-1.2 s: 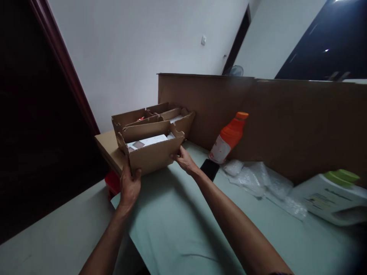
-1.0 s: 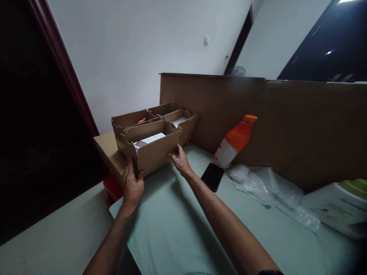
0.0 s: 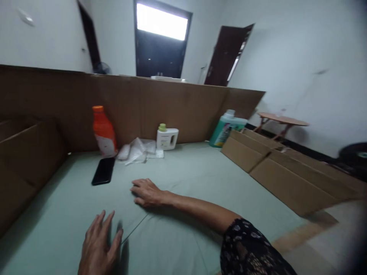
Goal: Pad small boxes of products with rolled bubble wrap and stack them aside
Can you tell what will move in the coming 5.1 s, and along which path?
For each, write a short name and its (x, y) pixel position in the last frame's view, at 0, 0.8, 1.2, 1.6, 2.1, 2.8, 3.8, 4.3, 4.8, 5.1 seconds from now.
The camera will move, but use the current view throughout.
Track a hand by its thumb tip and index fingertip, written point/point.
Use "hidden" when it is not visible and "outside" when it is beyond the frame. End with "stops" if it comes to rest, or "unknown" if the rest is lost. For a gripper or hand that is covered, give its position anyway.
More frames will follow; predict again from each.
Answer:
cardboard box with red and silver packets: (244, 150) (249, 154) (212, 178) (189, 186) (169, 156) (170, 157) stops
bubble wrap strip: (123, 152) (123, 152) (123, 152) (123, 152) (123, 152) (123, 157) (147, 227) (167, 218) (179, 217) (184, 217)
left hand: (117, 229)/(114, 213) (138, 229)/(135, 213) (156, 218)/(147, 195) (163, 213)/(153, 187) (142, 172)/(139, 159) (120, 160)/(119, 157) (125, 238)/(127, 214) (114, 229)/(124, 222) (123, 261)/(114, 267) (176, 259)/(180, 230)
right hand: (136, 203)/(131, 193) (245, 146)/(254, 149) (226, 180)/(221, 178) (214, 206)/(207, 195) (181, 175)/(180, 170) (182, 176)/(181, 171) (160, 219)/(156, 200) (181, 197)/(177, 194) (201, 200)/(199, 199) (203, 205)/(201, 205)

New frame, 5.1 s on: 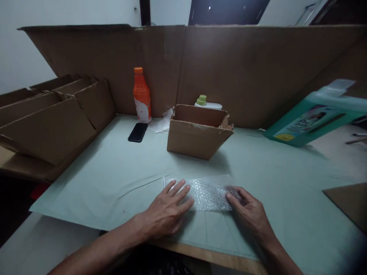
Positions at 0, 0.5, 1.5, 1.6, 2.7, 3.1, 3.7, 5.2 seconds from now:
cardboard box with red and silver packets: (198, 133) (198, 133) (190, 139) (186, 139) (185, 134) stops
bubble wrap strip: (201, 194) (185, 186) (186, 190) (186, 190) (186, 192) (162, 215) (167, 196) (166, 192)
left hand: (181, 220)/(193, 202) (135, 184)/(142, 186) unknown
right hand: (227, 193)/(225, 192) (228, 189)/(225, 188) (204, 160)/(205, 156) (200, 156)/(202, 152) (227, 191)/(227, 189) (184, 166)/(180, 158) (173, 207)/(171, 189) (171, 211)/(166, 204)

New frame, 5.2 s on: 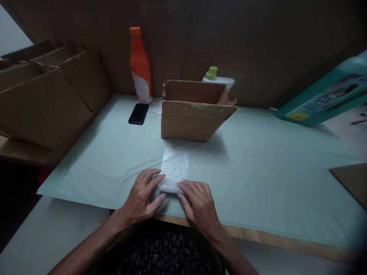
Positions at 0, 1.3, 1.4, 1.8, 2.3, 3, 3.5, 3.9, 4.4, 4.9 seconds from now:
cardboard box with red and silver packets: (194, 112) (194, 112) (194, 112) (200, 114) (192, 150) (183, 146) (188, 152) (211, 162) (175, 156) (152, 149)
bubble wrap strip: (173, 174) (190, 186) (196, 185) (224, 181) (254, 136) (197, 144) (203, 144) stops
left hand: (162, 191)/(167, 176) (179, 179)/(176, 150) (180, 143)/(185, 116) (183, 115)/(186, 119) (164, 165)/(176, 160) (168, 166)/(179, 159) (155, 171)/(143, 152) (171, 178)/(163, 160) (144, 158)/(142, 140) (131, 170)/(129, 155)
right hand: (180, 192)/(175, 186) (194, 185)/(192, 184) (200, 183)/(201, 185) (232, 178)/(230, 176) (278, 136)/(278, 120) (203, 142)/(206, 149) (218, 175)/(216, 156) (220, 178)/(220, 160) (198, 184)/(198, 165) (171, 172)/(168, 168)

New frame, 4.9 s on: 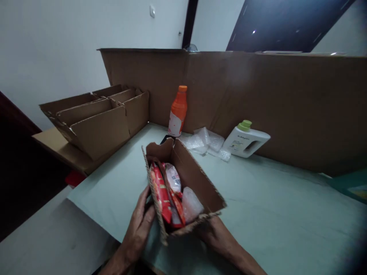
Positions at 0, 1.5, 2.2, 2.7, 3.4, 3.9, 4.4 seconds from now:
cardboard box with red and silver packets: (178, 191) (147, 118) (146, 121) stops
cardboard box with red packets: outside outside outside outside outside outside (308, 238)
left hand: (154, 207)/(153, 188) (148, 140)/(147, 139) (141, 141)/(141, 137) (147, 146)/(151, 141) unknown
right hand: (191, 224)/(188, 217) (150, 173)/(146, 163) (149, 171)/(146, 166) (150, 171)/(146, 167) (149, 185)/(149, 183) unknown

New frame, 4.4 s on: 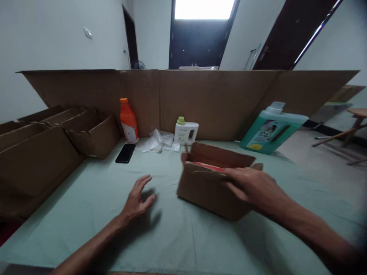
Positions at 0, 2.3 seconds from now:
cardboard box with red packets: (217, 182) (186, 162)
bubble wrap strip: (152, 143) (116, 215)
left hand: (152, 193)/(151, 178) (101, 235)/(106, 222)
right hand: (228, 179)/(224, 180) (202, 205)/(199, 197)

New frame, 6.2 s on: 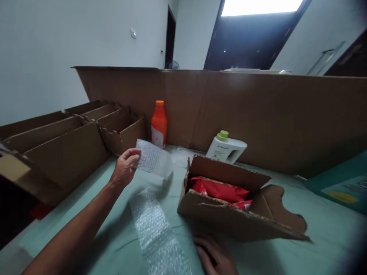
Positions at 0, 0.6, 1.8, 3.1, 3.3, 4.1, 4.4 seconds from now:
bubble wrap strip: (158, 233) (158, 233) (151, 262) outside outside outside outside
bubble wrap strip: (154, 159) (170, 242) (180, 274) (164, 271) outside outside outside
left hand: (141, 155)/(140, 152) outside (149, 222)/(157, 204) (128, 212)/(124, 207) (135, 224)/(127, 224) (162, 249)/(172, 231) outside

